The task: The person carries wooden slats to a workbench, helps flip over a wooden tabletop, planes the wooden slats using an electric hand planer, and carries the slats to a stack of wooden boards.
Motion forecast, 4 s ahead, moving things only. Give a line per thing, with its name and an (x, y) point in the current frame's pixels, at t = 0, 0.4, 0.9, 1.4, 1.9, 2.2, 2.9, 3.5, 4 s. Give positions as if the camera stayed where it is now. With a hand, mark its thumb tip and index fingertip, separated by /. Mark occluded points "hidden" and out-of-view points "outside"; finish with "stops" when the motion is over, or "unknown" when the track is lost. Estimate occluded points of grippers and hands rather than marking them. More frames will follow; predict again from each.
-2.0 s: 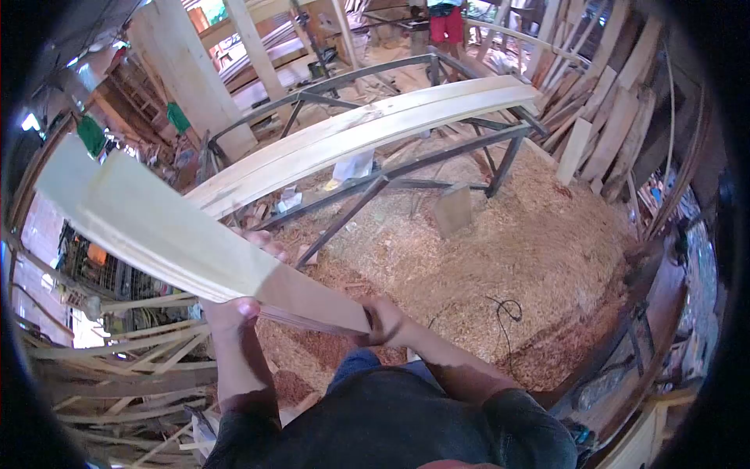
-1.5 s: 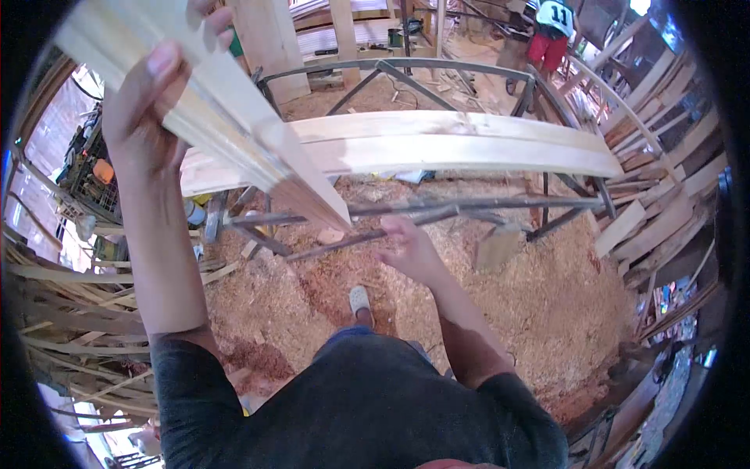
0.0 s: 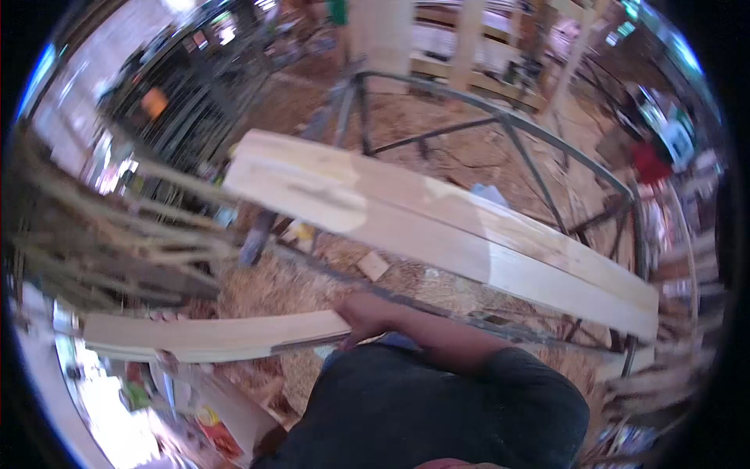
bundle of wooden slats: (217, 338) (156, 348) (118, 277) (119, 191) (142, 121) (186, 68) (277, 10) outside outside
left hand: (157, 348)/(151, 317) (115, 360)/(113, 338) (76, 283)/(80, 270) (108, 184)/(113, 174) (136, 119)/(143, 109) (188, 67)/(190, 62) (279, 13)/(284, 10) outside outside
right hand: (348, 346)/(340, 318) (255, 347)/(253, 327) (186, 283)/(188, 270) (161, 224)/(166, 210) (184, 150)/(197, 139) (281, 111)/(288, 110) (315, 147)/(327, 153) (342, 85)/(344, 93) (401, 55)/(405, 61)

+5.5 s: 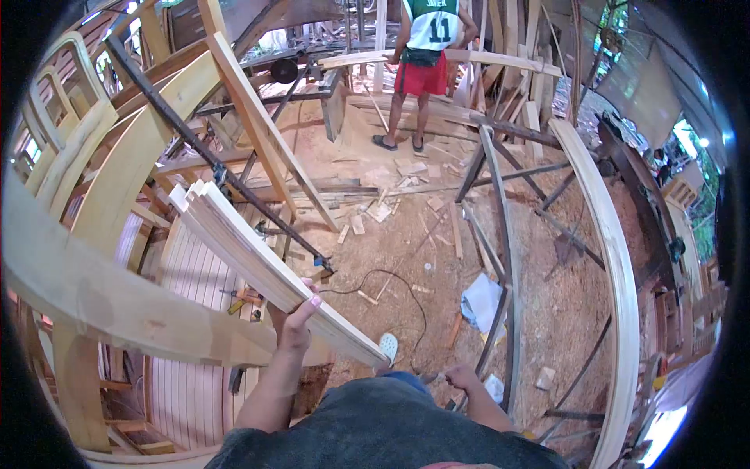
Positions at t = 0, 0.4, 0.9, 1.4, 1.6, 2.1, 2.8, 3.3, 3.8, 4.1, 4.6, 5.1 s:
bundle of wooden slats: (281, 284) (324, 207) (371, 159) (386, 133) (379, 129) (385, 128) (398, 121) (401, 126) (402, 124) (403, 123) (403, 126) (404, 130)
left hand: (316, 304)/(304, 282) (348, 212)/(340, 202) (381, 148)/(381, 150) (387, 119)/(388, 122) (383, 117)/(381, 121) (359, 98)/(355, 104) (370, 91)/(372, 93) (367, 93)/(367, 100) (371, 92)/(370, 98) stops
right hand: (444, 376)/(446, 378) (430, 313)/(431, 269) (439, 226)/(442, 206) (450, 186)/(452, 172) (450, 172)/(448, 160) (468, 169)/(461, 158) (472, 168)/(470, 158) (470, 175)/(469, 164) (471, 173)/(470, 165) (469, 173)/(470, 165) (468, 177)/(470, 171) (468, 183)/(470, 177)

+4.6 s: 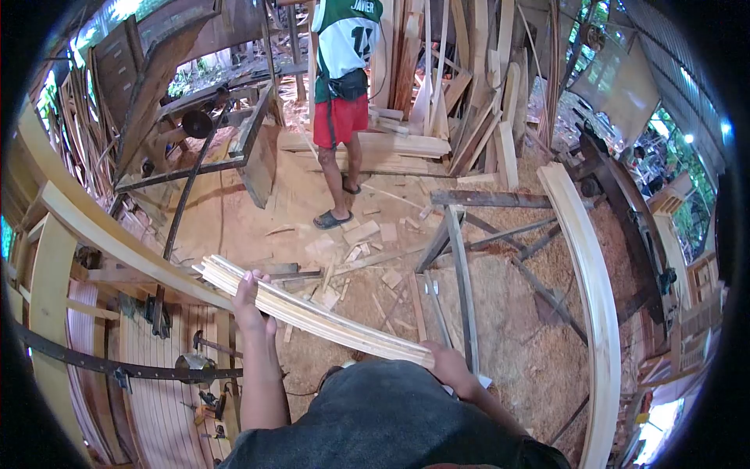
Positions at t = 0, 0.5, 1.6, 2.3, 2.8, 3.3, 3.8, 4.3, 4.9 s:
bundle of wooden slats: (311, 317) (314, 320) (311, 319) (331, 321) (308, 319) (281, 314) (295, 279) (286, 283) (224, 244)
left hand: (246, 276)/(252, 274) (249, 275)/(253, 274) (250, 277)/(254, 276) (255, 268)/(261, 272) (243, 274)/(251, 273) (225, 281)/(224, 281) (232, 250)/(235, 252) (226, 271)/(226, 277) (177, 236)/(180, 240)
right hand: (420, 365)/(425, 346) (421, 369)/(425, 350) (420, 365)/(423, 348) (428, 371)/(426, 345) (410, 366)/(416, 345) (390, 350)/(394, 331) (399, 289)/(392, 279) (387, 264)/(374, 255) (321, 237)/(313, 225)

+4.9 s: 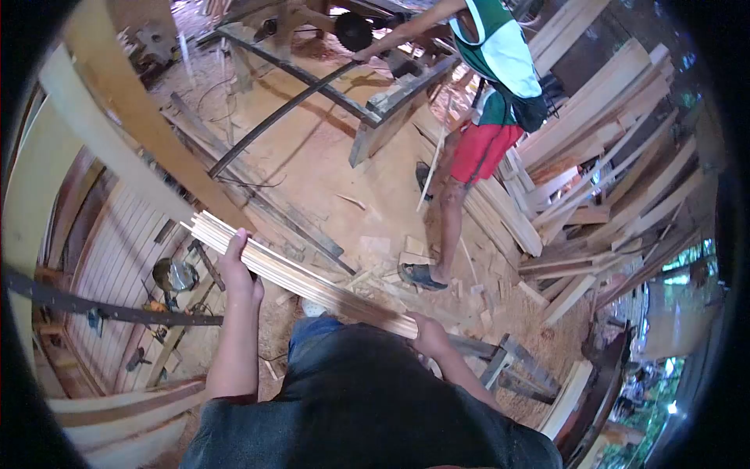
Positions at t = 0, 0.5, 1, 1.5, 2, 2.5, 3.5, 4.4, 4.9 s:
bundle of wooden slats: (301, 279) (299, 254) (318, 240) (328, 236) (327, 238) (322, 237) (315, 241) (305, 245) (303, 247)
left hand: (241, 233)/(243, 233) (242, 202)/(246, 203) (258, 186)/(256, 188) (267, 183)/(266, 185) (271, 183)/(271, 186) (275, 180)/(269, 180) (274, 189)/(265, 185) (257, 192)/(254, 189) (256, 190)/(255, 185)
right hand: (406, 339)/(407, 316) (405, 314)/(403, 297) (409, 286)/(409, 273) (415, 287)/(416, 267) (417, 299)/(418, 278) (411, 309)/(413, 290) (406, 313)/(406, 296) (398, 309)/(392, 302) (400, 309)/(395, 310)

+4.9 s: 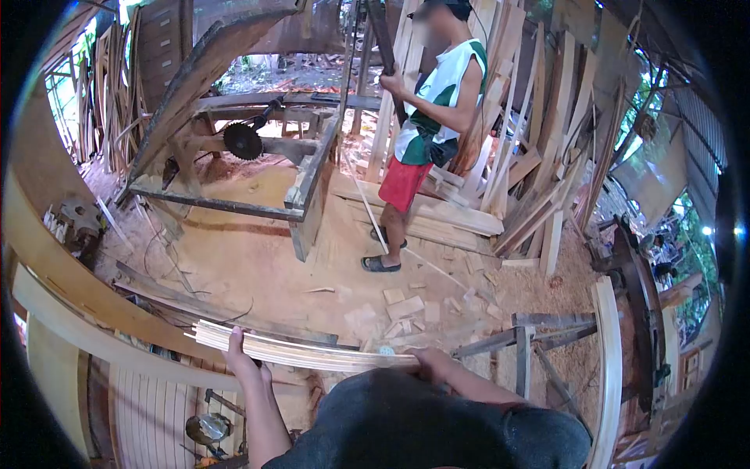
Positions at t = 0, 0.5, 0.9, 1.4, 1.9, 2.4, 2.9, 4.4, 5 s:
bundle of wooden slats: (299, 354) (299, 357) (293, 356) (270, 327) (242, 262) (227, 236) (183, 230) (176, 153) (153, 167)
left hand: (237, 330)/(233, 327) (234, 330)/(234, 328) (229, 331)/(231, 330) (203, 302)/(210, 300) (195, 238)/(196, 241) (179, 232)/(181, 239) (142, 237)/(145, 243) (150, 137)/(155, 139) (124, 155)/(127, 156)
right hand: (408, 355)/(405, 359) (410, 376)/(405, 358) (416, 373)/(403, 353) (391, 341)/(381, 324) (347, 268)/(338, 261) (317, 205)/(307, 204) (259, 198)/(251, 197) (233, 175)/(237, 170) (206, 182)/(210, 175)

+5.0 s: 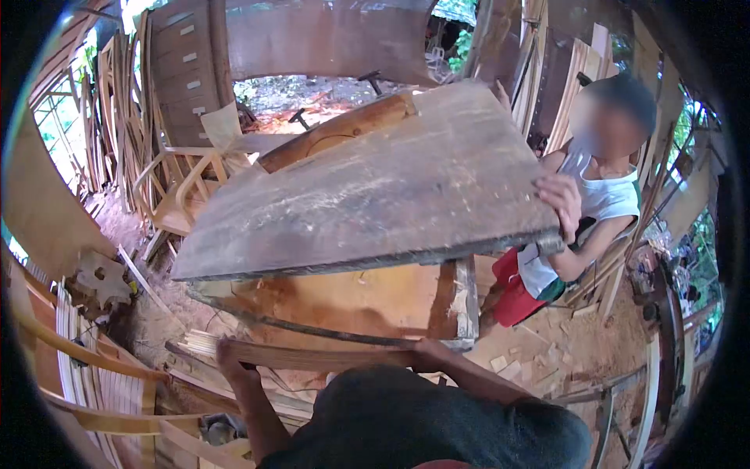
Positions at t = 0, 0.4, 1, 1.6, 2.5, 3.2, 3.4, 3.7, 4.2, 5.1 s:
bundle of wooden slats: (299, 358) (301, 361) (286, 329) (302, 296) (278, 261) (281, 260) (281, 259) (279, 261) (268, 253) (268, 253)
electric hand planer: hidden hidden hidden hidden (262, 461) (262, 461) (262, 461) (262, 461) (261, 460) (262, 369)
left hand: (221, 340)/(226, 338) (225, 326)/(231, 323) (218, 268)/(222, 270) (245, 258)/(248, 258) (286, 393)/(277, 398) (305, 402)/(296, 408) (308, 423)/(302, 430) (268, 435)/(272, 435) (253, 466)/(261, 465) (283, 394)/(277, 398)
right hand: (407, 367)/(399, 346) (401, 379)/(394, 362) (382, 367)/(384, 354) (364, 327)/(372, 305) (347, 282)/(352, 264) (346, 289)/(341, 258) (351, 292)/(345, 257) (353, 300)/(337, 268) (379, 373)/(377, 371) (272, 379)/(280, 370)

